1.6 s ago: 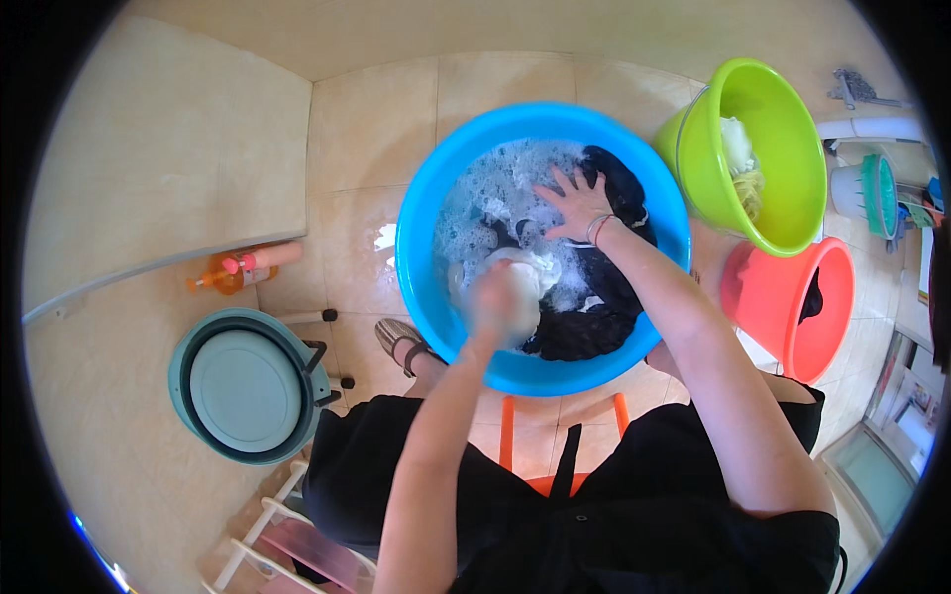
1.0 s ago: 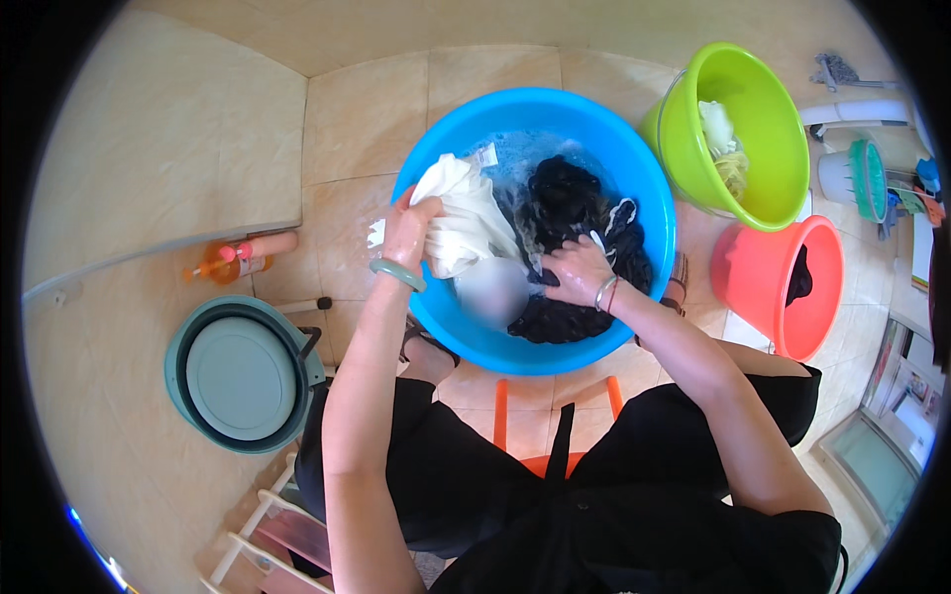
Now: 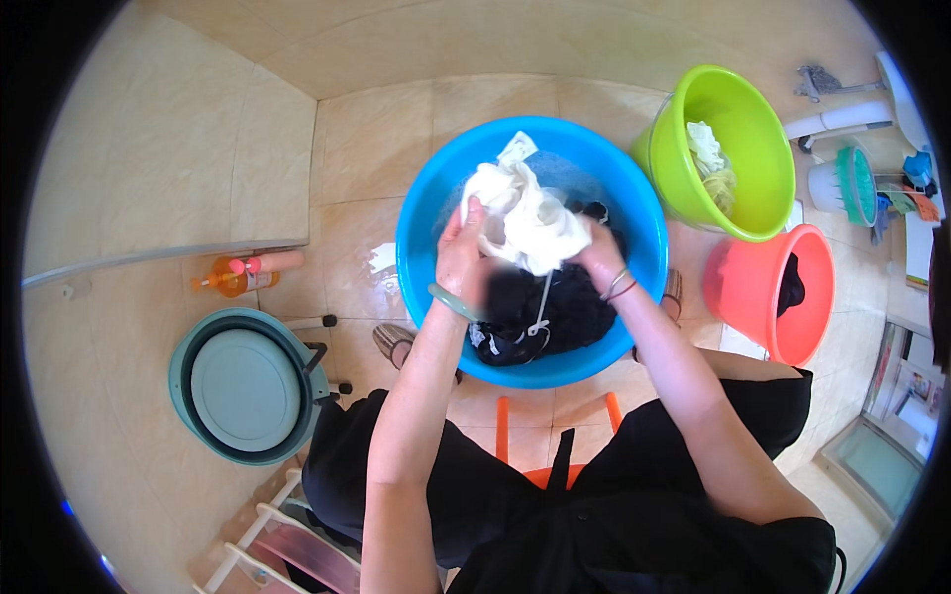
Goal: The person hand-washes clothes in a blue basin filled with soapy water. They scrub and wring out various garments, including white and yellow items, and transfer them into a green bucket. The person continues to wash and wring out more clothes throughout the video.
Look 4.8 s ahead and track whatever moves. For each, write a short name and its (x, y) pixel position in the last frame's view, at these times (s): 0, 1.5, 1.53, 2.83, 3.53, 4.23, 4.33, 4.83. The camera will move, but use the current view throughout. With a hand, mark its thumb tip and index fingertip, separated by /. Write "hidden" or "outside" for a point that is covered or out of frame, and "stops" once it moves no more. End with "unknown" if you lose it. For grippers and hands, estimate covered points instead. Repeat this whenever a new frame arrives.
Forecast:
white garment: (525, 217) (499, 228) (495, 230) (548, 232) (547, 245) (527, 269) (529, 268) (524, 222)
left hand: (473, 199)/(489, 191) (455, 195)/(504, 191) (457, 197)/(506, 196) (527, 266)/(506, 206) (505, 264)/(490, 233) (495, 215)/(483, 201) (486, 214)/(486, 208) (471, 190)/(505, 188)
right hand: (557, 235)/(554, 220) (478, 318)/(470, 281) (474, 317)/(466, 280) (574, 183)/(531, 194) (579, 213)/(563, 210) (528, 213)/(522, 195) (537, 201)/(530, 181) (493, 276)/(479, 246)

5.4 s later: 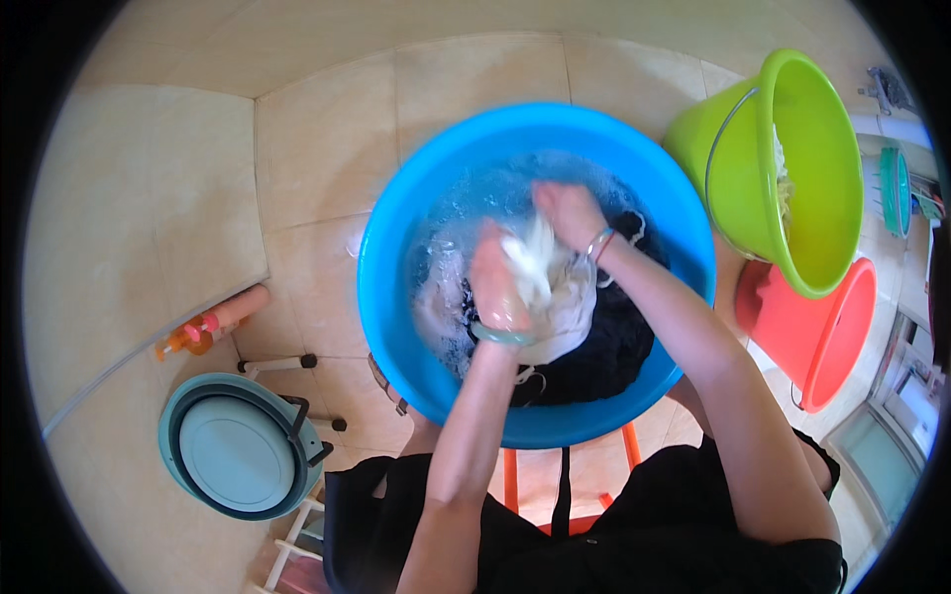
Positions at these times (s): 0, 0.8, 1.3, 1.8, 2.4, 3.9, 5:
white garment: (545, 282) (532, 279) (550, 289) (536, 279) (548, 285) (516, 252) (518, 269)
left hand: (475, 225)/(499, 223) (447, 228)/(490, 219) (486, 243)/(510, 246) (474, 214)/(469, 196) (438, 251)/(477, 248) (488, 236)/(450, 219) (458, 246)/(491, 246)
right hand: (534, 187)/(538, 195) (468, 360)/(485, 343) (511, 218)/(521, 223) (535, 199)/(536, 183) (458, 344)/(480, 338) (543, 204)/(563, 165) (475, 286)/(486, 286)

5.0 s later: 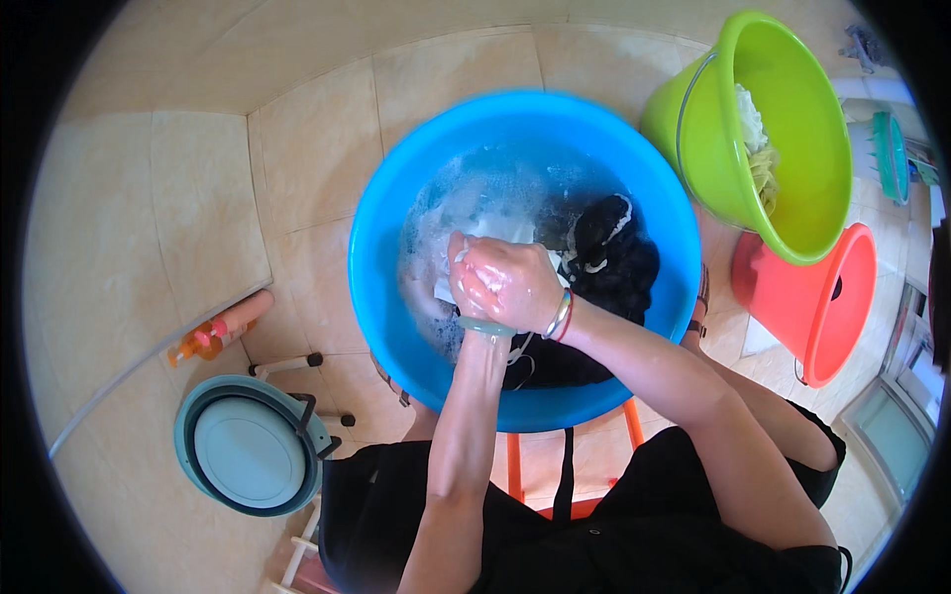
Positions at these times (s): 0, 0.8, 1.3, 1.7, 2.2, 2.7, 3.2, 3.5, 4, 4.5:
white garment: (508, 249) (513, 246) (516, 241) (521, 242) (499, 251) (524, 257) (533, 284) (499, 316) (394, 431) (532, 324)
left hand: (452, 231)/(483, 230) (464, 208)/(483, 192) (448, 235)/(476, 242) (454, 228)/(474, 215) (460, 207)/(486, 192) (445, 238)/(483, 235) (451, 300)/(461, 285) (501, 316)/(484, 292) (297, 586)/(276, 501) (464, 374)/(445, 326)
right hand: (466, 266)/(476, 266) (489, 309)/(487, 294) (456, 293)/(476, 294) (530, 182)/(540, 177) (490, 278)/(486, 259) (452, 330)/(478, 328) (547, 224)/(546, 229) (510, 315)/(487, 281) (520, 360)/(511, 268) (609, 275)/(601, 271)

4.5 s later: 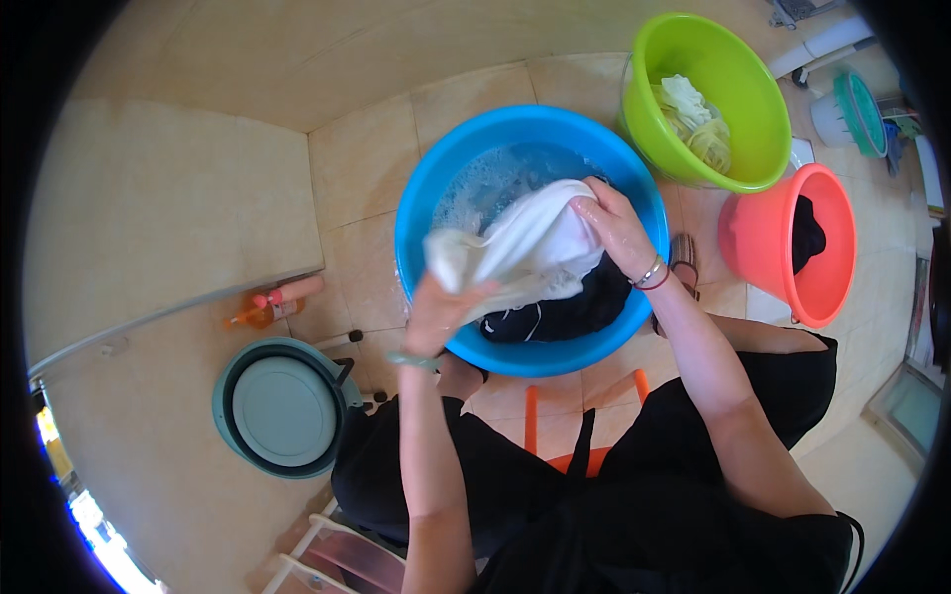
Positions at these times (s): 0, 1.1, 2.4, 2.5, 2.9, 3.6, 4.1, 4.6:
white garment: (523, 245) (520, 231) (523, 230) (539, 235) (523, 226) (553, 238) (535, 234) (519, 225)
left hand: (475, 284)/(463, 261) (481, 199)/(473, 191) (489, 213)/(479, 204) (496, 210)/(484, 203) (469, 203)/(491, 186) (505, 218)/(517, 220) (494, 209)/(484, 198) (481, 202)/(503, 188)
right hand: (569, 202)/(567, 205) (506, 203)/(514, 193) (525, 203)/(527, 179) (534, 190)/(538, 178) (508, 291)/(503, 280) (524, 191)/(533, 197) (536, 187)/(538, 173) (493, 297)/(487, 286)

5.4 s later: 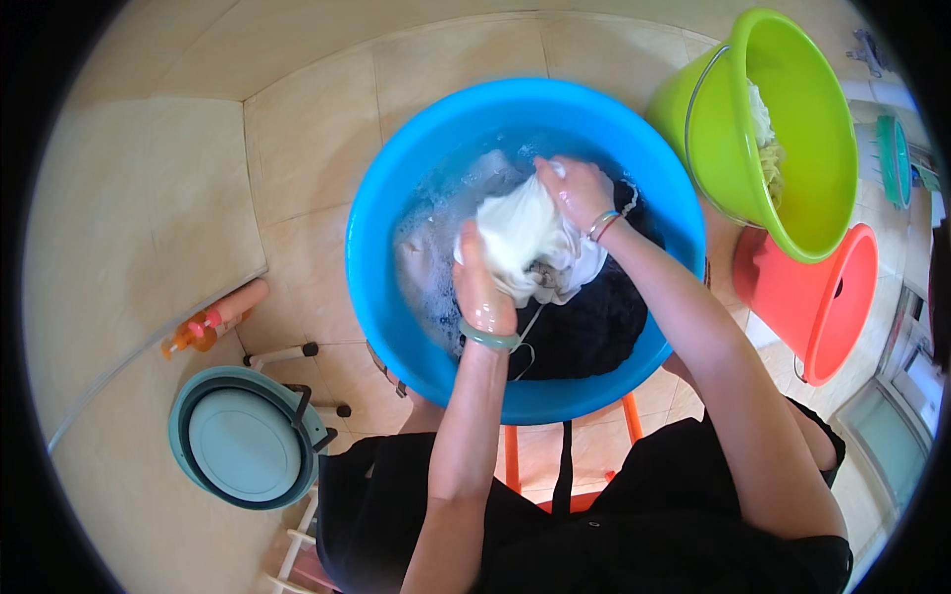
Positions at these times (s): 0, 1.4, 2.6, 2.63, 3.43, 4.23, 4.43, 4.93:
white garment: (532, 238) (548, 252) (526, 249) (522, 251) (513, 223) (529, 249) (531, 249) (534, 272)
left hand: (467, 226)/(483, 214) (458, 230)/(482, 231) (456, 218)/(477, 189) (456, 220)/(478, 192) (451, 206)/(453, 192) (465, 216)/(500, 205) (467, 228)/(495, 224) (452, 235)/(469, 221)
right hand: (538, 174)/(554, 173) (478, 252)/(493, 251) (462, 350)/(473, 337) (458, 345)/(470, 332) (538, 194)/(543, 172) (467, 351)/(482, 335) (468, 314)/(488, 311) (569, 203)/(583, 224)

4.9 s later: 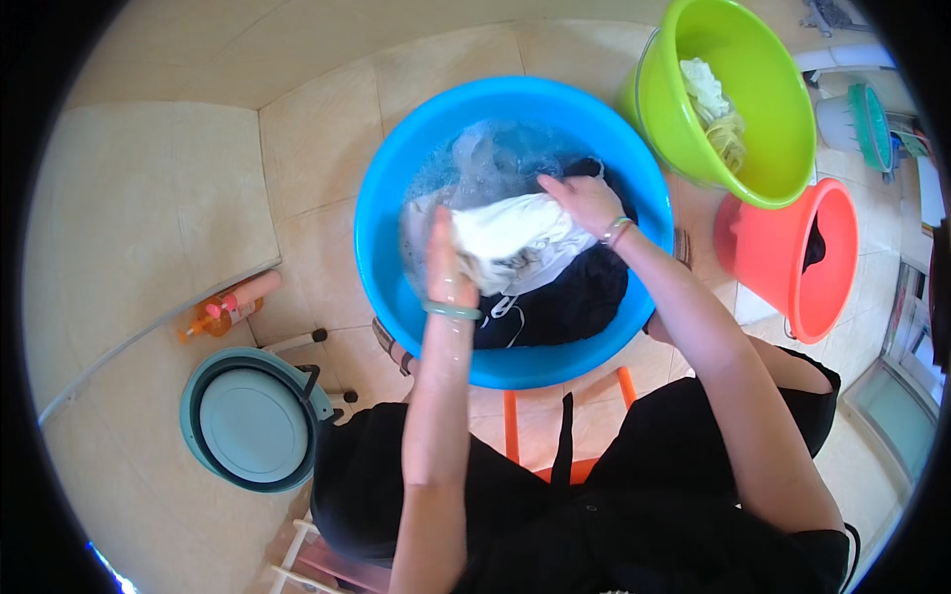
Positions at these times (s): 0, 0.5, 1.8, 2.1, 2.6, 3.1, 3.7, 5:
white garment: (520, 241) (494, 221) (533, 244) (527, 236) (522, 219) (485, 206) (483, 195) (530, 228)
left hand: (446, 207)/(461, 197) (514, 243)/(510, 223) (446, 277)/(449, 262) (427, 235)/(423, 224) (513, 251)/(501, 244) (497, 220)/(467, 177) (502, 218)/(494, 182) (480, 247)/(519, 206)
right hand: (547, 179)/(564, 200) (504, 307)/(489, 280) (709, 145)/(690, 144) (637, 144)/(623, 144) (605, 171)/(603, 148) (529, 200)/(512, 174) (516, 203)/(496, 169) (571, 154)/(544, 142)

